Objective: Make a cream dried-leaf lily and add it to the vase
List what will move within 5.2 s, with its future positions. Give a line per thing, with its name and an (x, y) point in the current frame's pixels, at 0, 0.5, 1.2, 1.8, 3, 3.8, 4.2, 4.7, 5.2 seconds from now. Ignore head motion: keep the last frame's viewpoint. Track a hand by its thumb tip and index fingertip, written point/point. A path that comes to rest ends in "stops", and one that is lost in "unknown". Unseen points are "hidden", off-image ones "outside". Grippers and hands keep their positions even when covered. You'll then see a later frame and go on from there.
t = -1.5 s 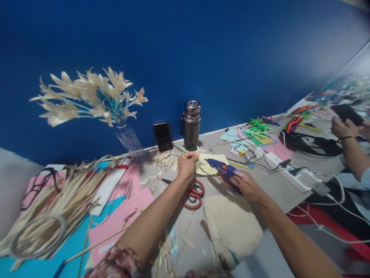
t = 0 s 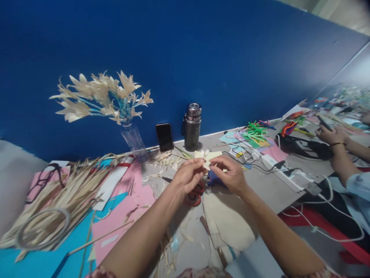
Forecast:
small cream dried-leaf lily: (206, 161) (189, 161) (185, 169) (187, 171) (191, 174) (189, 172) (192, 173) (192, 174) (193, 180)
left hand: (206, 161)/(203, 161) (192, 165)/(190, 166) (186, 175)/(185, 176) (185, 175)/(184, 179) (186, 177)/(189, 180) (184, 176)/(186, 181) (186, 177)/(188, 181) (187, 177)/(189, 182) (190, 179)/(191, 181)
right hand: (213, 166)/(210, 164) (221, 156)/(220, 158) (223, 159)/(223, 158) (226, 150)/(227, 152) (197, 172)/(198, 174) (202, 166)/(203, 168) (198, 172)/(196, 175) stops

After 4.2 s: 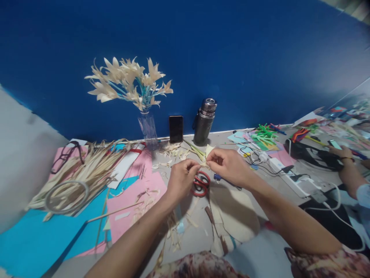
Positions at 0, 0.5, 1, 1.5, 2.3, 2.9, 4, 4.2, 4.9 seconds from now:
small cream dried-leaf lily: (204, 164) (204, 165) (204, 170) (205, 170) (207, 169) (206, 168) (189, 172) (187, 175) (182, 181)
left hand: (198, 166)/(200, 171) (199, 167)/(200, 172) (201, 169)/(202, 171) (202, 170)/(202, 171) (206, 170)/(203, 172) (206, 169)/(201, 170) (188, 180)/(184, 176) (186, 181)/(183, 179) (186, 185)/(187, 184)
right hand: (211, 163)/(208, 165) (210, 163)/(207, 165) (209, 165)/(208, 167) (211, 165)/(207, 169) (210, 165)/(207, 170) (209, 170)/(206, 169) (192, 178)/(190, 178) (190, 180)/(188, 179) (185, 182)/(185, 182)

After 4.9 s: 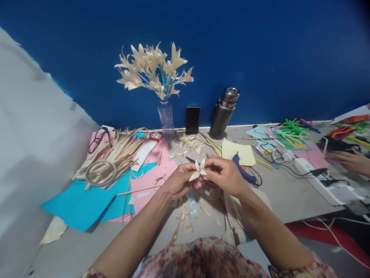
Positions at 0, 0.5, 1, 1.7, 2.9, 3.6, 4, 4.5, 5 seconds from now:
small cream dried-leaf lily: (199, 170) (181, 156) (183, 157) (189, 163) (195, 163) (192, 161) (191, 160) (192, 160) (189, 162)
left hand: (203, 174)/(203, 174) (185, 162)/(182, 164) (186, 164)/(185, 164) (193, 170)/(188, 167) (195, 169)/(192, 170) (192, 169)/(190, 168) stops
right hand: (202, 172)/(201, 172) (228, 172)/(230, 175) (208, 175)/(209, 177) (205, 171)/(206, 173) (200, 166)/(198, 161) (206, 168)/(206, 171) (208, 177)/(205, 177) (209, 177)/(210, 180) (204, 171)/(206, 174)

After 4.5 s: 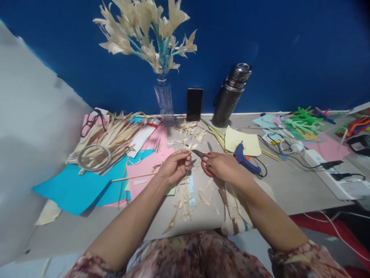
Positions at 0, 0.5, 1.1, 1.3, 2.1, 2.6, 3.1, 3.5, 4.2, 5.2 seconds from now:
small cream dried-leaf lily: (191, 148) (187, 149) (192, 152) (195, 154) (198, 157) (185, 149) stops
left hand: (190, 156)/(186, 156) (190, 156)/(188, 155) (191, 159)/(190, 158) (194, 160)/(192, 161) (195, 165)/(194, 163) (189, 157)/(186, 158) (189, 155)/(186, 157) (189, 156)/(187, 158) (190, 156)/(187, 159) (187, 155)/(184, 157)
right hand: (209, 166)/(210, 169) (204, 159)/(206, 163) (200, 161)/(201, 165) (200, 163)/(203, 164) (200, 161)/(200, 161) (204, 157)/(207, 159) (208, 153)/(208, 160) (210, 159)/(211, 157) (210, 161)/(211, 158) (235, 198)/(232, 204)

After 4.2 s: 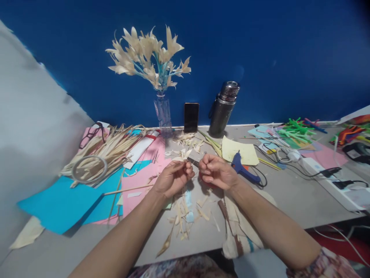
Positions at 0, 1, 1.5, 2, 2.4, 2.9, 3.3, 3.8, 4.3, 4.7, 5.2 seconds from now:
right hand: (206, 168)/(208, 165) (228, 197)/(226, 206) unknown

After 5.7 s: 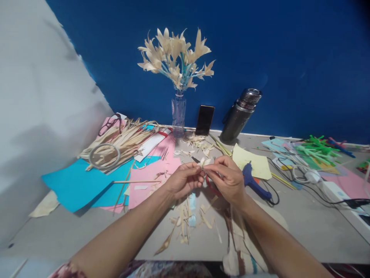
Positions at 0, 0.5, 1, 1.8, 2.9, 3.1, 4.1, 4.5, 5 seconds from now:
left hand: (203, 169)/(201, 171) (205, 170)/(203, 173) (206, 171)/(205, 172) (205, 167)/(203, 173) (204, 171)/(201, 173) (204, 172)/(203, 174) (205, 167)/(201, 168) (201, 167)/(198, 162) (200, 169)/(195, 165)
right hand: (208, 169)/(203, 167) (209, 168)/(204, 168) (209, 168)/(204, 167) (212, 170)/(209, 165) (210, 171)/(205, 171) (210, 171)/(205, 172) (214, 164)/(213, 167) stops

